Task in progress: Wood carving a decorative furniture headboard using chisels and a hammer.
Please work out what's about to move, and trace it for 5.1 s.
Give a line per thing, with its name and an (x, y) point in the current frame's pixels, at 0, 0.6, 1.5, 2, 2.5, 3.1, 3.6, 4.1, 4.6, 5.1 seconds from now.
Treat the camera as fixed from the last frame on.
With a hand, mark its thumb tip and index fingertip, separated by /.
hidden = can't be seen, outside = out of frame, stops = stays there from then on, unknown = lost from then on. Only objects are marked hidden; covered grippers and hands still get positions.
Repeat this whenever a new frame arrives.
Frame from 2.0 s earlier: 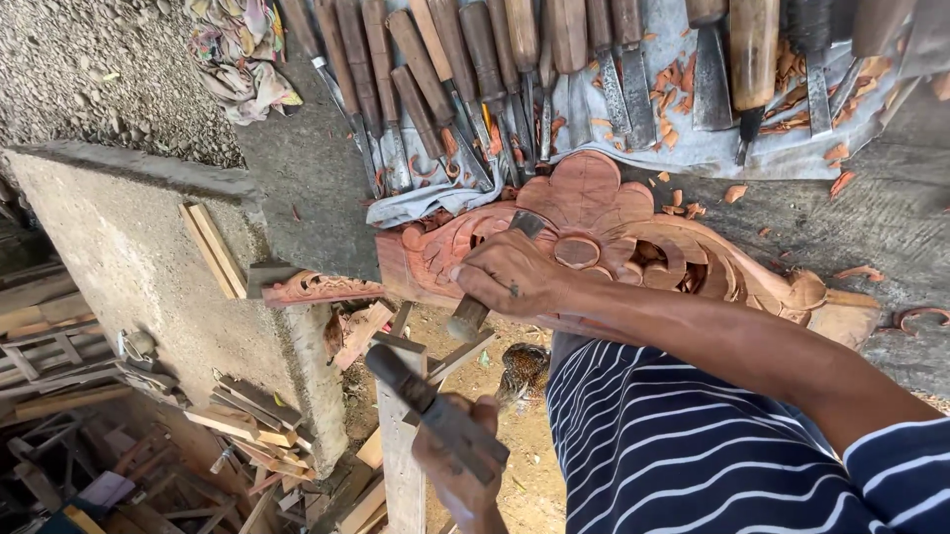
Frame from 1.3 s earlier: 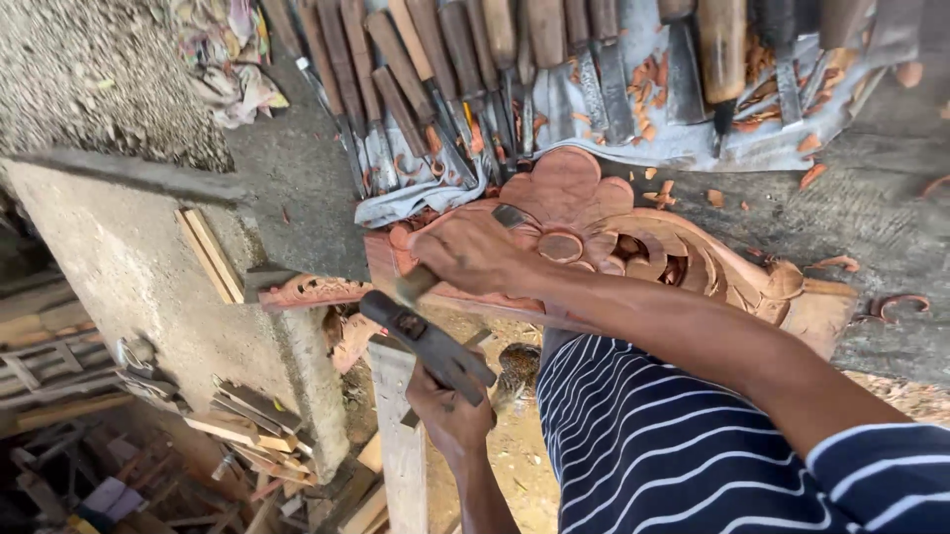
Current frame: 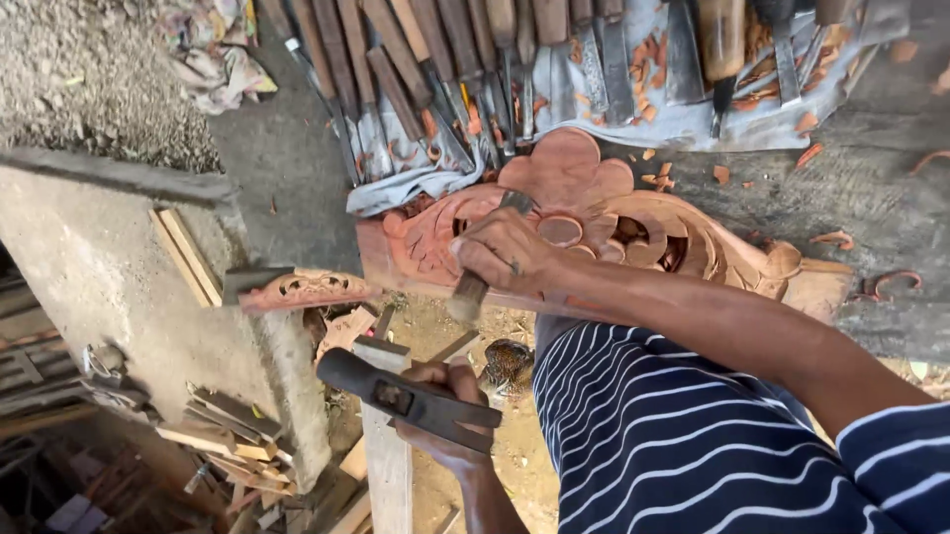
claw hammer with dark handle: (416, 402) (364, 472) (443, 369) (375, 426) (395, 406) (418, 384) (372, 408) (382, 405) stops
left hand: (457, 366)/(444, 374) (423, 413)/(411, 425) (476, 362)/(472, 371) (438, 384)/(414, 386) unknown
right hand: (455, 257)/(481, 259) (452, 249)/(471, 267) (465, 243)/(488, 258) (464, 242)/(486, 265) (471, 248)/(481, 269) (463, 247)/(481, 247) (457, 267)/(477, 275) (458, 252)/(484, 263) stops

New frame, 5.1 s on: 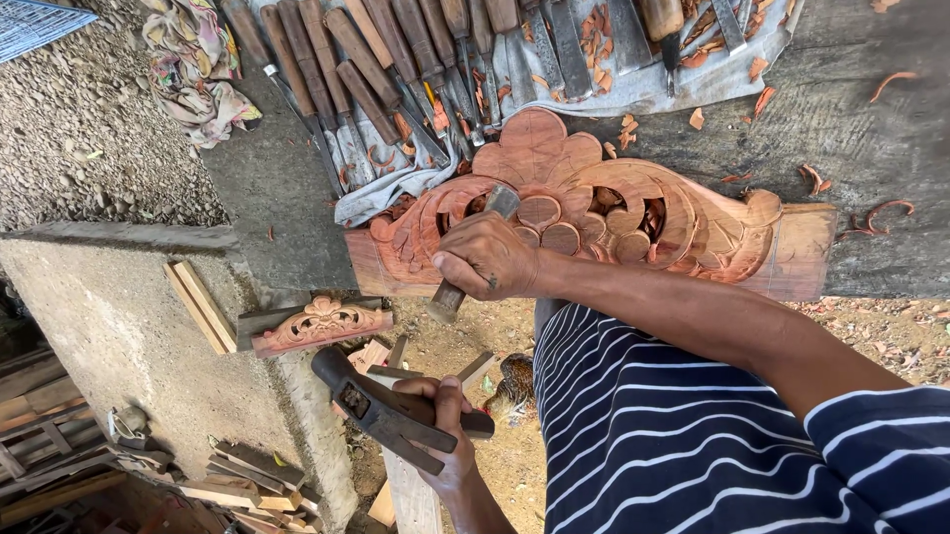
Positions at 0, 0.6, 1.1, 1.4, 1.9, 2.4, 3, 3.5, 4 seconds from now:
claw hammer with dark handle: (392, 411) (395, 408) (361, 485) (442, 325) (417, 367) (469, 340) (422, 374) (439, 346) (459, 328)
wooden-handled carving gouge: (472, 255) (468, 240) (466, 249) (473, 245) (481, 248) (485, 255) (489, 246) (495, 234) (481, 247)
left hand: (450, 378)/(437, 379) (454, 377)/(443, 379) (375, 418)/(381, 427) (474, 333)/(465, 334) (455, 352)/(443, 355) (498, 335)/(477, 335) (444, 363)/(441, 365) (460, 359)/(449, 348) (480, 326)/(459, 323)
right hand: (440, 258)/(467, 268) (434, 239)/(456, 254) (437, 243)/(467, 258) (444, 241)/(474, 250) (458, 253)/(481, 263) (466, 263)/(485, 270) (470, 244)/(480, 260) (475, 246)/(484, 258) (465, 243)/(481, 256)

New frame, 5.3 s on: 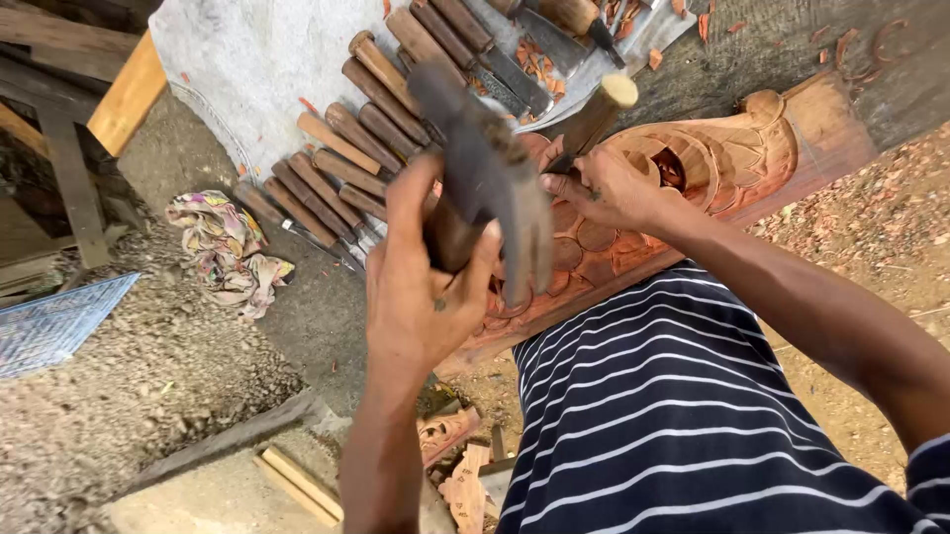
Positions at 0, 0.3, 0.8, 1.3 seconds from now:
claw hammer with dark handle: (472, 193) (654, 60) (561, 147) (623, 72)
left hand: (490, 228)/(433, 157) (586, 132)/(617, 16) (544, 174)/(644, 73) (567, 141)/(657, 5)
right hand: (547, 190)/(547, 176) (571, 208)/(586, 205) (550, 203)/(574, 196) (550, 202)/(565, 193)

